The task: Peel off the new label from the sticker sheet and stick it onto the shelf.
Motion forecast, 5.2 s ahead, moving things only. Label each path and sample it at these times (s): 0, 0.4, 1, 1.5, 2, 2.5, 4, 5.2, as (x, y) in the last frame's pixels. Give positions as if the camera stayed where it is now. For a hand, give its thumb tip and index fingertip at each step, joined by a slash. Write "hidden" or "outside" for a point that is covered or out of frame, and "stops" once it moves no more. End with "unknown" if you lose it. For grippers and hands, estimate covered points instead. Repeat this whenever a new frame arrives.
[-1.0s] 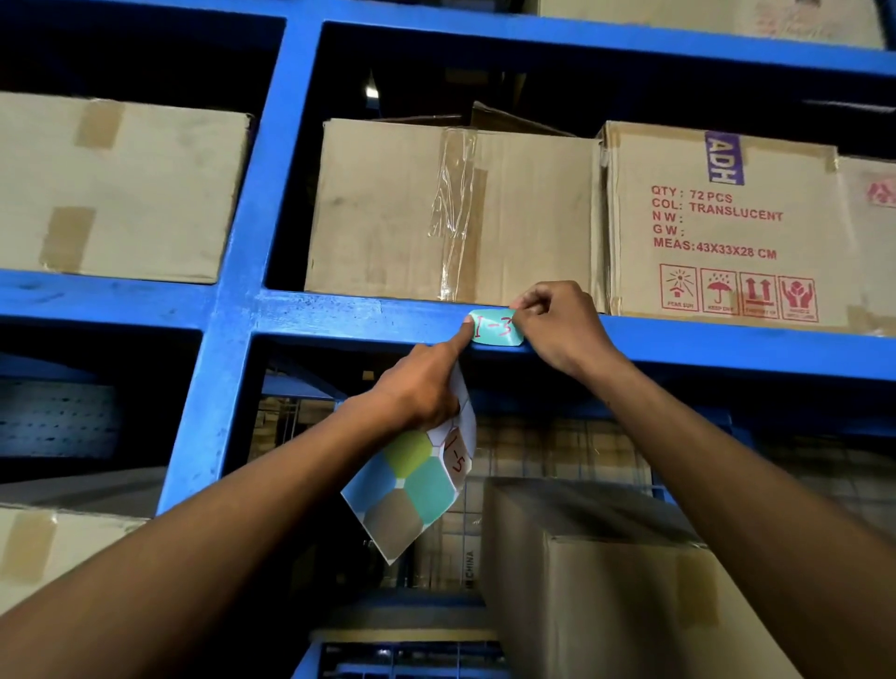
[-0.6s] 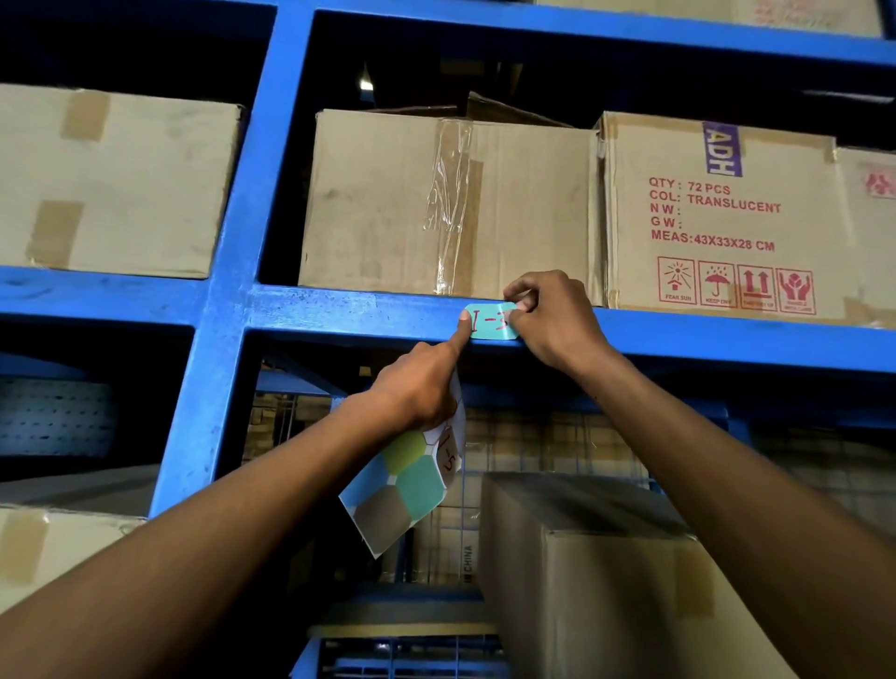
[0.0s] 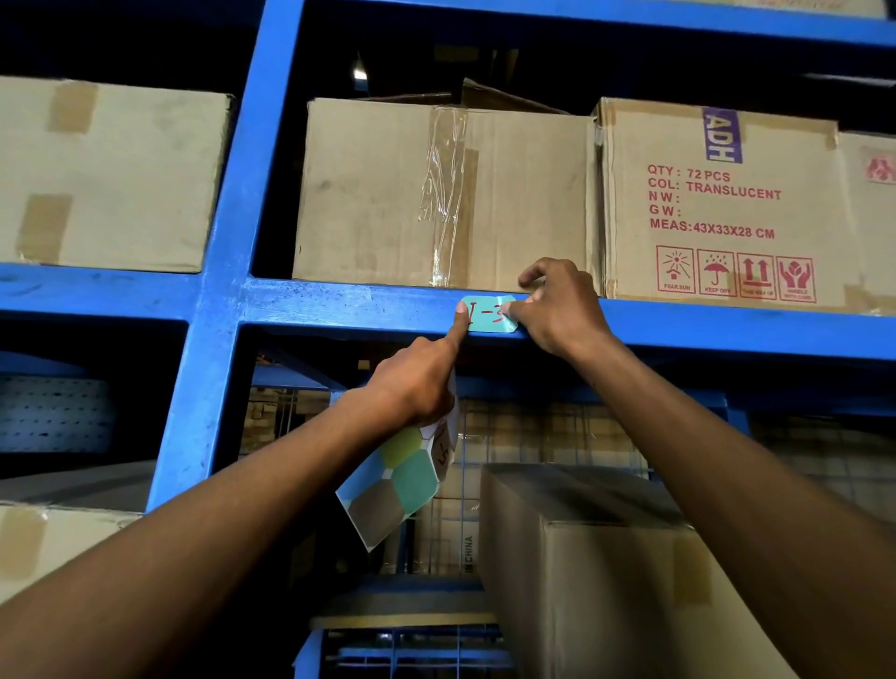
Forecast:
multicolored sticker sheet: (403, 459) (398, 455) (408, 452) (382, 471) (432, 492) (408, 553) outside outside
tan label marked I-5: (442, 448) (436, 448) (448, 445) (419, 464) (478, 466) (457, 509) outside outside
left hand: (445, 392)/(462, 296) (438, 390)/(465, 296) (447, 386)/(467, 293) (425, 404)/(463, 310) (440, 425)/(415, 342) (403, 471)/(374, 386) outside outside
right hand: (500, 301)/(521, 281) (519, 339)/(483, 288) (539, 363)/(517, 293) (532, 387)/(507, 311) (523, 430)/(512, 389) (478, 535)/(477, 513) outside outside

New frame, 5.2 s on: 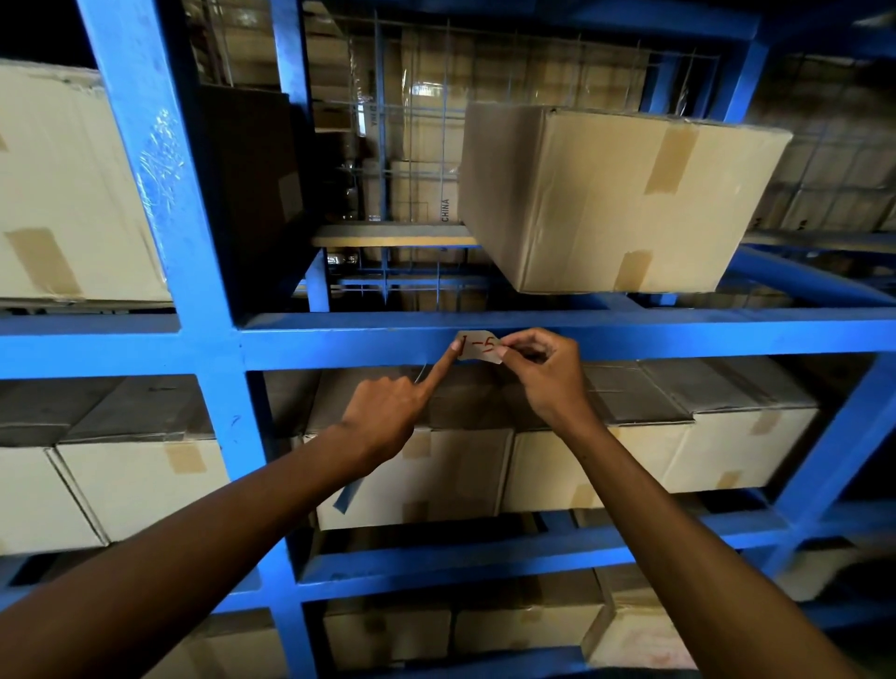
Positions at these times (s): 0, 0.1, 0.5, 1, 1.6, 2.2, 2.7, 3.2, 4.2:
multicolored sticker sheet: (358, 479) (359, 479) (360, 479) (361, 481) (371, 473) (408, 385) (417, 462) (403, 476) hidden
left hand: (409, 400)/(455, 334) (410, 400)/(455, 333) (410, 402)/(456, 334) (413, 401)/(456, 335) (419, 393)/(463, 329) (404, 400)/(456, 346) (436, 416)/(460, 350) (393, 434)/(376, 358) unknown
right hand: (498, 349)/(499, 340) (498, 346)/(499, 338) (496, 347)/(498, 337) (497, 344)/(500, 337) (491, 334)/(505, 342) (506, 357)/(519, 364) (518, 364)/(524, 385) (469, 461)/(473, 420) unknown

